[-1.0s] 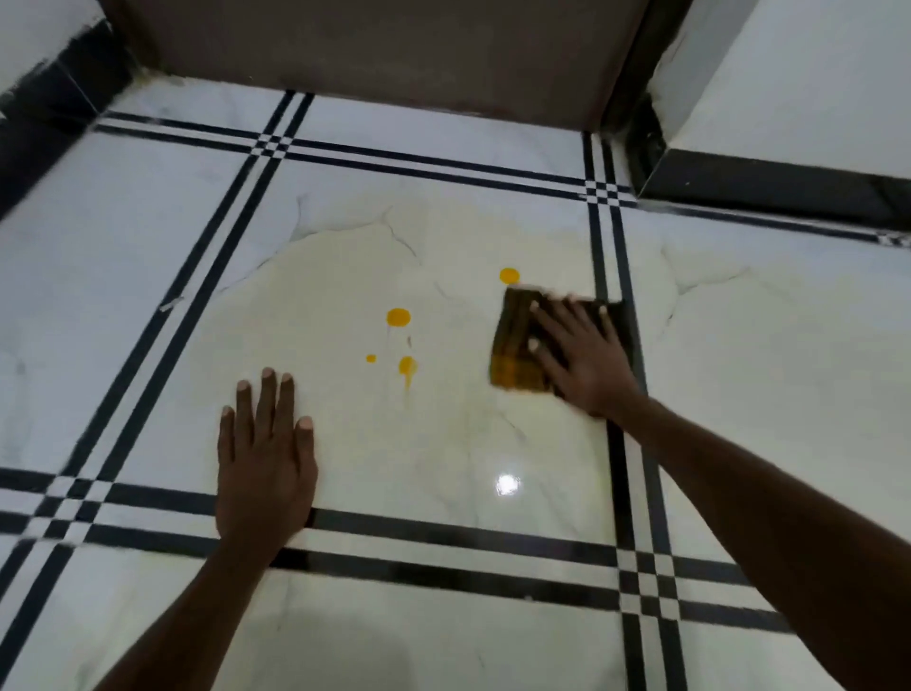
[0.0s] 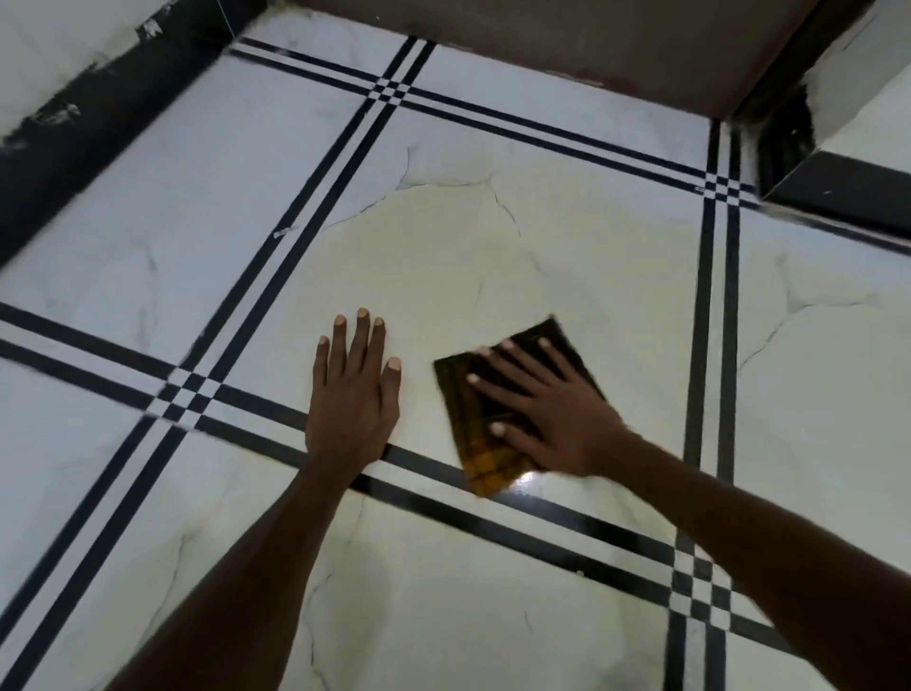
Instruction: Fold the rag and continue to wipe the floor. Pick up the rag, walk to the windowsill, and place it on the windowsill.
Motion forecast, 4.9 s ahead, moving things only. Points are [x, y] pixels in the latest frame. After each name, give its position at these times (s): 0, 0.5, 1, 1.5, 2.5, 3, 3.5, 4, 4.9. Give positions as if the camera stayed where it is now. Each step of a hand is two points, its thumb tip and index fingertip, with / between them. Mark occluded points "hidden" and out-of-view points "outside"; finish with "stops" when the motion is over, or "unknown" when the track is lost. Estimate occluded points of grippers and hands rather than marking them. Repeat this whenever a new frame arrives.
yellow and dark plaid rag: [512, 403] [452, 358] [439, 451] [471, 358] [464, 322] hidden hidden hidden hidden
left hand: [390, 363]/[373, 323] [372, 358]/[371, 324] [327, 410]/[329, 364] [334, 402]/[331, 361] outside/[320, 24] unknown
right hand: [495, 420]/[476, 369] [419, 365]/[416, 320] [405, 462]/[395, 408] [437, 365]/[448, 320] [668, 294]/[532, 346] unknown

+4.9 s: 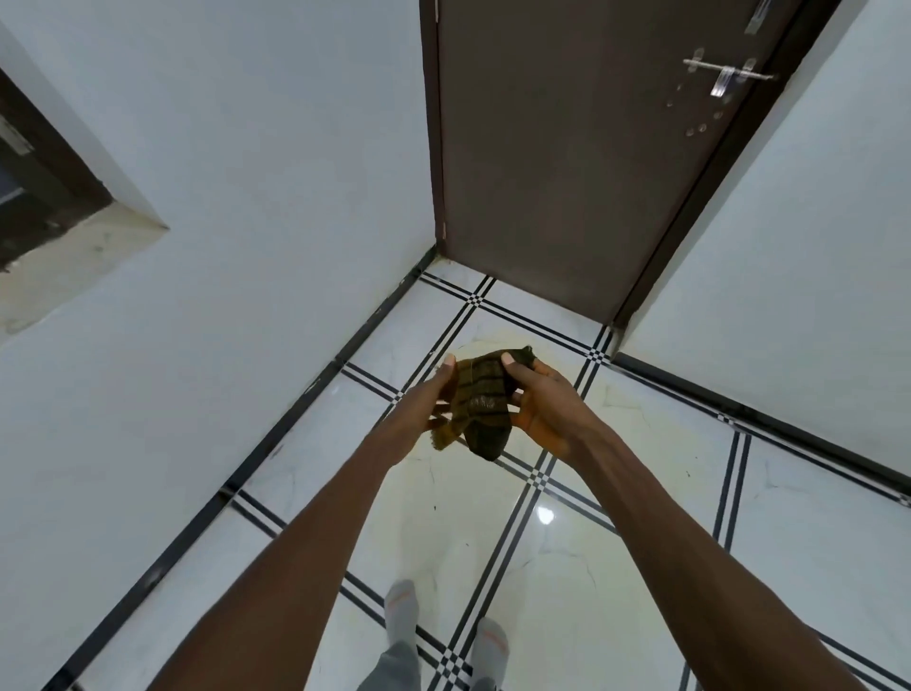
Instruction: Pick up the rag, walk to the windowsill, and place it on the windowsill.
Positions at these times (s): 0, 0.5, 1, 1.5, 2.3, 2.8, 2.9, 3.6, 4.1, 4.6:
yellow and dark plaid rag: [483, 400] [468, 394] [493, 378] [506, 351] [481, 399] [399, 452] [344, 482] hidden hidden hidden
left hand: [452, 359]/[469, 384] [462, 350]/[433, 353] [468, 368]/[463, 337] [464, 303]/[477, 324] [454, 388]/[449, 376] [285, 429]/[318, 435] [190, 486]/[258, 480] unknown
right hand: [505, 363]/[492, 361] [520, 372]/[529, 363] [539, 361]/[535, 340] [565, 326]/[544, 319] [514, 380]/[512, 370] [396, 428]/[391, 424] [340, 461]/[331, 457] unknown

